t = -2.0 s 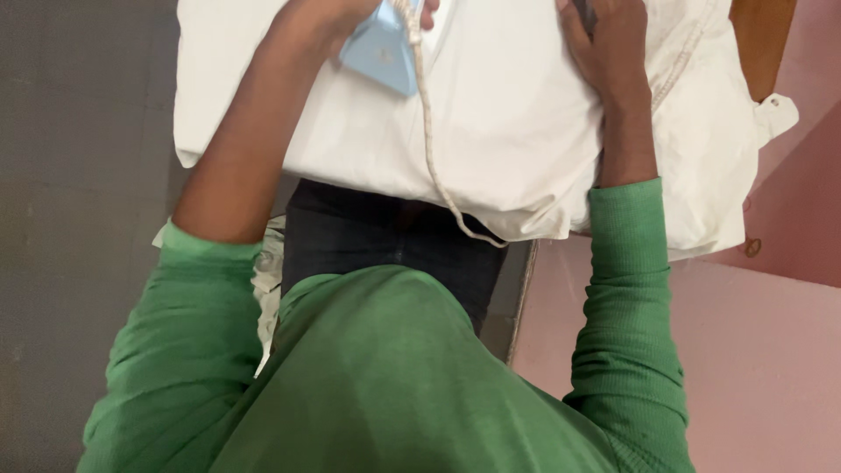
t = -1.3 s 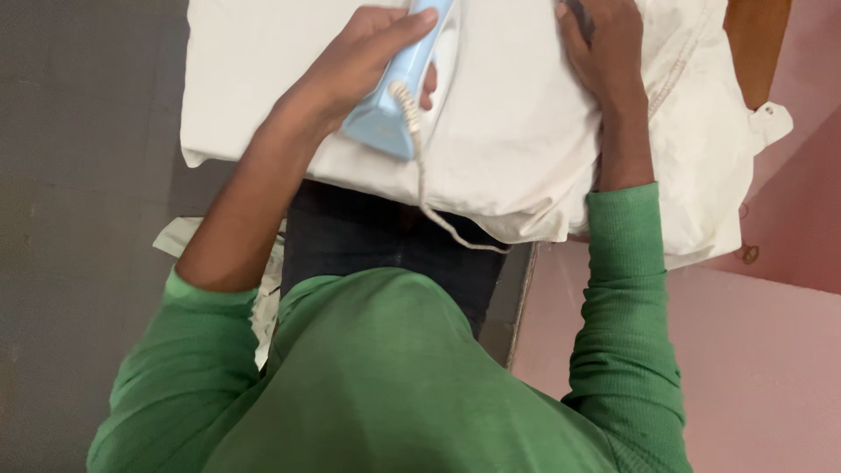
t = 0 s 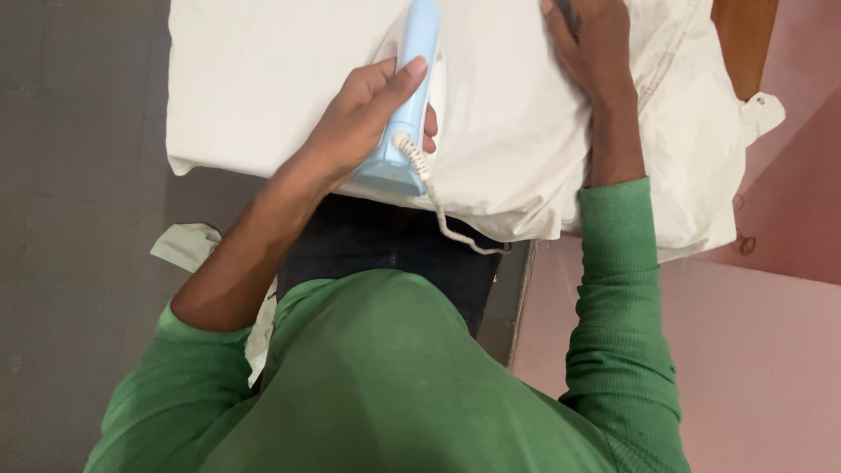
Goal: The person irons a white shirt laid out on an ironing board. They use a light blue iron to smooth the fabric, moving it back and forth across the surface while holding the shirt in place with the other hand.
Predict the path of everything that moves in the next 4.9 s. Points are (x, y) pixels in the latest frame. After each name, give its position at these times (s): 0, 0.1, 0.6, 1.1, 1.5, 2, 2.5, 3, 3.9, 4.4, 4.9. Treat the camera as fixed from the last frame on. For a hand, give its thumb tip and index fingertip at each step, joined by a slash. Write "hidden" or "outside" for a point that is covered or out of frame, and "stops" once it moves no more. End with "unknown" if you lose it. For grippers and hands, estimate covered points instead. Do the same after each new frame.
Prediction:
light blue iron: (407, 105) (408, 103) (439, 24) (445, 37) (441, 109) (524, 49) (529, 40) (518, 48) (496, 36) (493, 36) (489, 35)
left hand: (417, 64)/(429, 98) (419, 63)/(433, 95) outside/(480, 8) outside/(476, 23) (456, 85)/(472, 100) (548, 16)/(559, 27) (548, 30)/(544, 17) (427, 119)/(387, 13) (430, 143)/(375, 10) (432, 138)/(376, 11) (424, 102)/(372, 7)
right hand: (551, 7)/(559, 0) (554, 11)/outside (555, 12)/(559, 2) (557, 9)/outside (557, 7)/outside outside outside (520, 34)/(557, 0) (521, 19)/outside unknown

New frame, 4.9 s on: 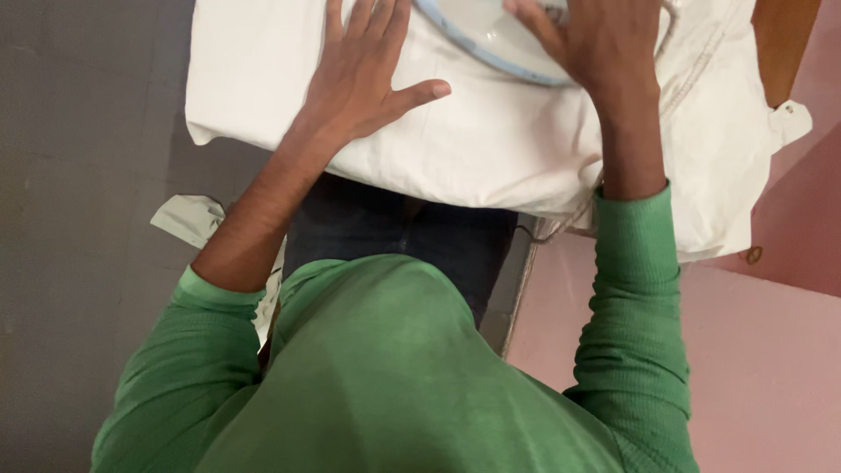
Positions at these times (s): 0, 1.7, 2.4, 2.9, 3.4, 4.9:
light blue iron: (519, 26) (548, 40) (523, 90) (531, 75) (539, 60) (582, 44)
left hand: (447, 94)/outside (455, 113)/outside (446, 146)/(402, 3) (447, 147)/(403, 4) stops
right hand: (531, 32)/outside (554, 7)/(594, 4) (508, 87)/(542, 48) unknown

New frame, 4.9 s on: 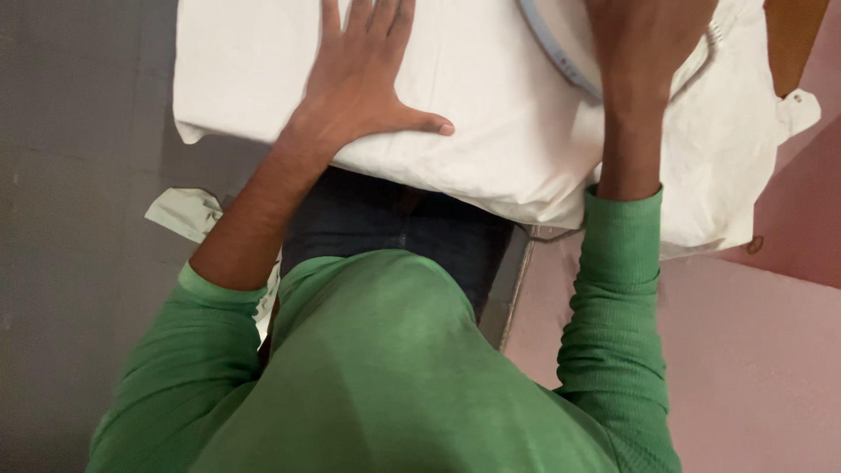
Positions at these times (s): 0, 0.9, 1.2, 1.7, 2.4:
light blue iron: (585, 26) (529, 110) (527, 113) (542, 3) (513, 69)
right hand: outside (533, 99)/(561, 48) (518, 88)/(536, 24) outside (525, 9)/outside

